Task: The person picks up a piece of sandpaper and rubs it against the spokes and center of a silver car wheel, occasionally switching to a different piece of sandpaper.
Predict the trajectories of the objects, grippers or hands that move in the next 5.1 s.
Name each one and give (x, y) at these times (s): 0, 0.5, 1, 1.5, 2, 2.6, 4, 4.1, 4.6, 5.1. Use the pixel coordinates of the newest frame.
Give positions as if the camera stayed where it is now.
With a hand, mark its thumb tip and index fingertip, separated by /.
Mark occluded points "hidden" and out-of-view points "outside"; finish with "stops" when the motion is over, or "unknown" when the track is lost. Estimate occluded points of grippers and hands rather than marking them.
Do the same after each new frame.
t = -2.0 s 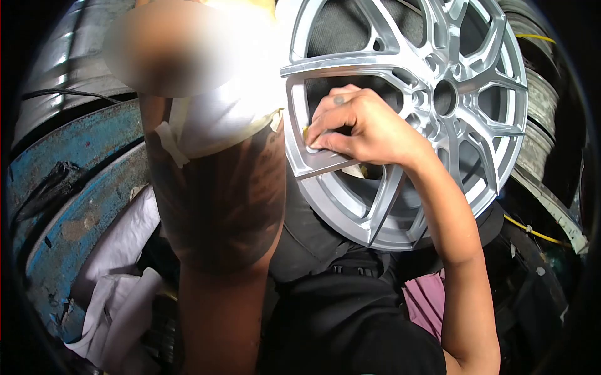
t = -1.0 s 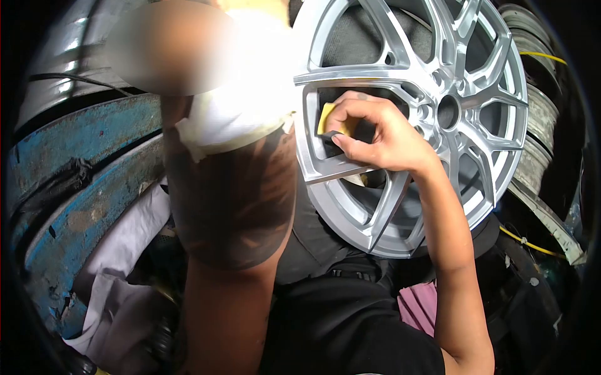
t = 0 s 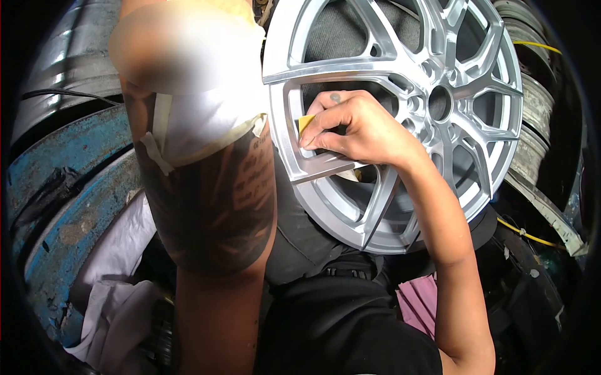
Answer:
silver alloy car wheel: (438, 103) (438, 103) (433, 101) (431, 102) (427, 105) (432, 103) (424, 103) stops
yellow and gray sandpaper piece: (309, 132) (306, 130) (304, 128) (306, 125) (303, 121) (305, 125) (311, 134) (316, 125) (313, 122) (312, 117)

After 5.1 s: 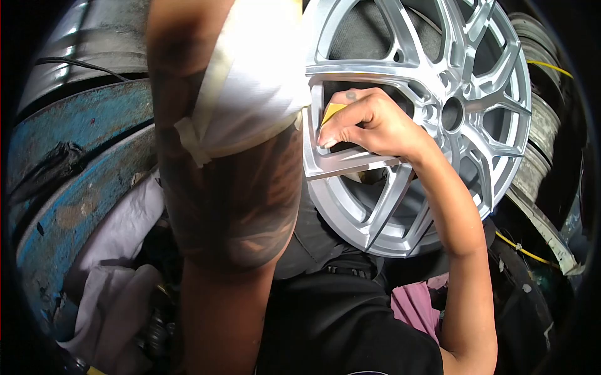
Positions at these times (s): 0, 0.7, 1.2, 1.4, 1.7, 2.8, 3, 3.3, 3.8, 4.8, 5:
silver alloy car wheel: (452, 114) (457, 115) (462, 117) (468, 120) (472, 124) (468, 130) (466, 129) (468, 130) (465, 130) (457, 119) (456, 117)
yellow and gray sandpaper piece: (332, 114) (329, 115) (331, 116) (344, 99) (350, 117) (415, 184) (378, 194) (403, 201) (436, 212) (413, 256) (391, 267)
left hand: outside outside outside outside outside outside outside (461, 5)/outside outside (429, 95)/(428, 56) (427, 103)/(430, 61)
right hand: (328, 142)/(321, 140) (328, 136)/(320, 136) (330, 141)/(320, 138) (333, 133)/(326, 123) (358, 132)/(327, 128) (405, 202)/(407, 176) (376, 212)/(372, 177) (345, 215)/(338, 186) (422, 226)/(427, 203) (396, 260)/(421, 246) (379, 270)/(399, 263)

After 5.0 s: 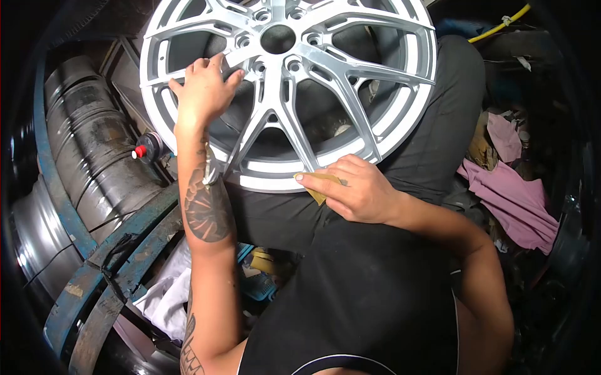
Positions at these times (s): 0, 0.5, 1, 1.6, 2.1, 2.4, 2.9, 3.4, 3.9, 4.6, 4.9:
silver alloy car wheel: (277, 39) (280, 38) (271, 37) (264, 39) (274, 35) (271, 35) (268, 36) (267, 36) (262, 40) (257, 43) (249, 46)
yellow and gray sandpaper piece: (318, 186) (415, 77) (370, 31) (356, 56) (330, 59) (323, 9) (304, 80) (285, 165) stops
left hand: (239, 73)/(217, 56) (341, 105)/(328, 63) (172, 134)/(150, 135) (133, 91)/(152, 90) (172, 51)/(161, 50) (170, 63)/(141, 63) (203, 117)/(171, 88) (205, 102)/(168, 85) (202, 100)/(170, 88) (190, 91)/(172, 86) (168, 96)/(169, 87)
right hand: (324, 195)/(300, 179) (406, 88)/(395, 64) (368, 36)/(378, 50) (361, 54)/(348, 66) (323, 69)/(316, 68) (312, 5)/(304, 13) (286, 62)/(295, 65) (305, 163)/(279, 163) (306, 166)/(277, 165) (309, 162)/(275, 162) (307, 163)/(279, 161)

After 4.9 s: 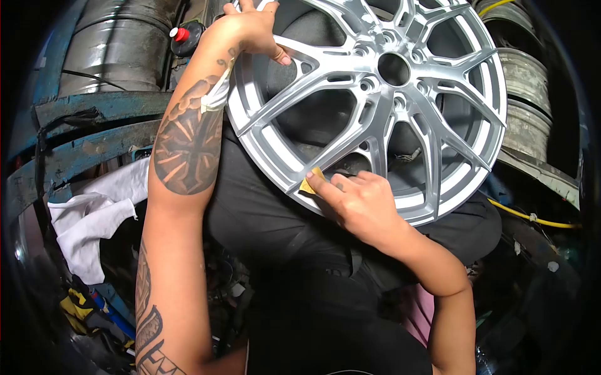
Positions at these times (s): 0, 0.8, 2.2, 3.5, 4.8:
yellow and gray sandpaper piece: (311, 182) (316, 191) (318, 180) (411, 114) (380, 116)
left hand: (289, 20)/(286, 12) (266, 15)/(283, 21) (283, 22)/(290, 24) (339, 37)/outside (359, 87)/(381, 50)
right hand: (333, 199)/(314, 176) (340, 204)/(324, 184) (338, 189)/(317, 170) (418, 133)/(415, 116) (407, 136)/(380, 118)

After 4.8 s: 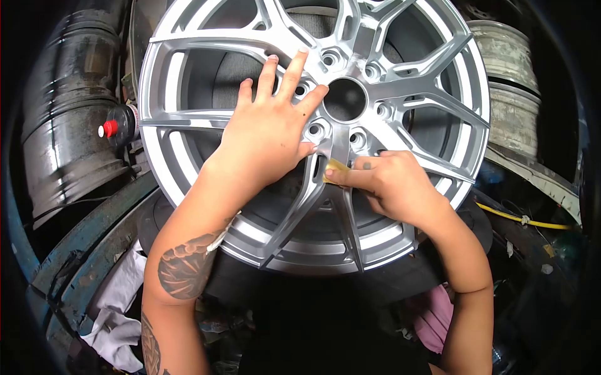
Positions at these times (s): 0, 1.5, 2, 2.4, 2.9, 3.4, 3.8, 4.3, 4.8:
silver alloy car wheel: (345, 99) (341, 114) stops
yellow and gray sandpaper piece: (335, 172) (405, 129) (369, 148) (340, 192) (307, 189) (306, 188) (306, 186) (301, 183) (306, 189)
left hand: (306, 140)/(323, 86) (230, 48)/(221, 48) (233, 48)/(227, 46) (232, 50)/(225, 48) (233, 51)/(226, 48) (234, 52)/(227, 51) (232, 49)/(226, 48) (242, 53)/(237, 49) (248, 56)/(240, 53)
right hand: (370, 186)/(335, 176) (407, 152)/(408, 137) (372, 155)/(366, 144) (337, 198)/(343, 187) (325, 195)/(300, 178) (327, 197)/(297, 180) (329, 196)/(297, 177) (325, 193)/(297, 177) (333, 206)/(307, 179)

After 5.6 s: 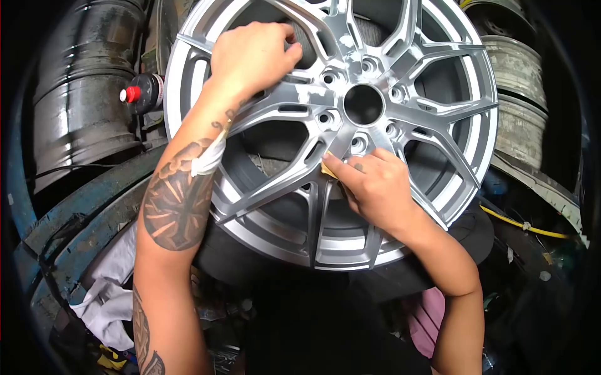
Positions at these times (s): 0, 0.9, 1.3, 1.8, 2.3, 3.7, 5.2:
yellow and gray sandpaper piece: (328, 166) (328, 165) (322, 165) (332, 157) (385, 147) (328, 176) (326, 169)
left hand: (295, 49)/(285, 43) (319, 72)/(306, 62) (345, 75)/(333, 68) (322, 142)/(295, 144) (331, 166)/(294, 152) (321, 139)/(287, 146) (323, 146)/(292, 149)
right hand: (349, 181)/(327, 155) (348, 176)/(329, 159) (346, 180)/(324, 160) (346, 168)/(334, 150) (371, 156)/(349, 146) (352, 190)/(327, 165) (352, 184)/(325, 153)

